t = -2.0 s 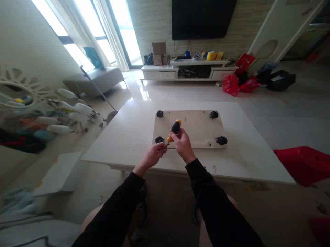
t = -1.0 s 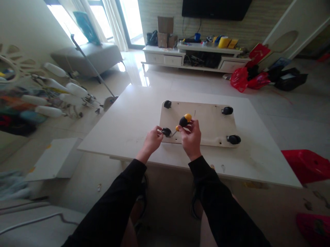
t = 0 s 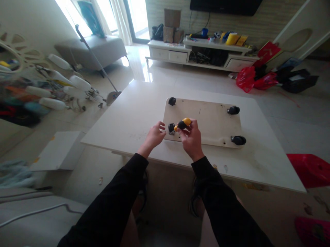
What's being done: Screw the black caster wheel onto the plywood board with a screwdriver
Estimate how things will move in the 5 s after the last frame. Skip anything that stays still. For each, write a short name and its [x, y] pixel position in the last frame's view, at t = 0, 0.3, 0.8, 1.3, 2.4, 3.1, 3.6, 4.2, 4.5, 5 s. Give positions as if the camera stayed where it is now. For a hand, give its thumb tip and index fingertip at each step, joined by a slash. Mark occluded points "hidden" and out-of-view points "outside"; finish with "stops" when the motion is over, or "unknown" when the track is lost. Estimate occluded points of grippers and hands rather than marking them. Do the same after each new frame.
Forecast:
yellow and black screwdriver: [181, 126] [178, 127] [176, 127] [173, 126] [175, 123] [176, 122] [177, 123] [176, 124] stops
left hand: [164, 132]/[166, 127] [164, 132]/[167, 127] [164, 132]/[169, 128] [172, 132]/[176, 129] [178, 131]/[177, 125] [178, 128]/[177, 124] [176, 129]/[177, 124] [178, 131]/[176, 124] [177, 129]/[177, 126] [164, 135]/[167, 133]
right hand: [177, 128]/[184, 123] [174, 130]/[180, 124] [173, 131]/[177, 124] [173, 131]/[172, 121] [175, 124]/[177, 119] [174, 125]/[178, 115] [175, 126]/[177, 116] [174, 125]/[177, 118] [173, 126]/[177, 116] [177, 125]/[179, 119]

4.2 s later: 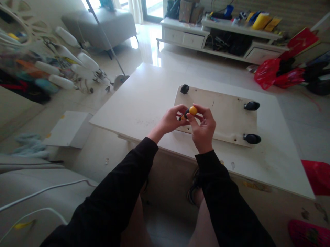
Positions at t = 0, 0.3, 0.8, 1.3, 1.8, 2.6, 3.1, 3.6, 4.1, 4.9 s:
left hand: [189, 122]/[189, 114] [188, 119]/[189, 116] [173, 124]/[176, 123] [175, 129]/[179, 126] stops
right hand: [188, 114]/[192, 106] [187, 115]/[193, 104] [192, 115]/[195, 108] [190, 117]/[195, 110] [191, 116]/[197, 109] [195, 117]/[201, 106] [192, 117]/[197, 108] [192, 116]/[200, 109] [194, 118]/[200, 107] [191, 117]/[199, 108]

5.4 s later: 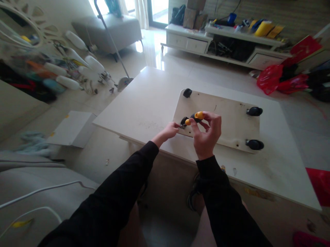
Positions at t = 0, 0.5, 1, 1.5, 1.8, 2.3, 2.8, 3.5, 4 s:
yellow and black screwdriver: [193, 119] [194, 119] [194, 118] [195, 119] [195, 119] [203, 118] [207, 118] [214, 120] [204, 120]
small metal screw: hidden hidden hidden hidden hidden [181, 126] [167, 123] [146, 119] [146, 119]
left hand: [177, 131]/[181, 128] [177, 131]/[181, 128] [177, 131]/[181, 128] [177, 130]/[181, 128] [178, 129]/[179, 125] [179, 128]/[180, 127] [151, 122]/[151, 121] [172, 128]/[173, 127] [177, 134]/[183, 128]
right hand: [193, 120]/[201, 114] [196, 121]/[203, 110] [193, 120]/[200, 110] [197, 121]/[201, 108] [198, 122]/[204, 110] [208, 121]/[217, 109] [213, 119]/[224, 109] [216, 121]/[225, 111] [207, 122]/[212, 113]

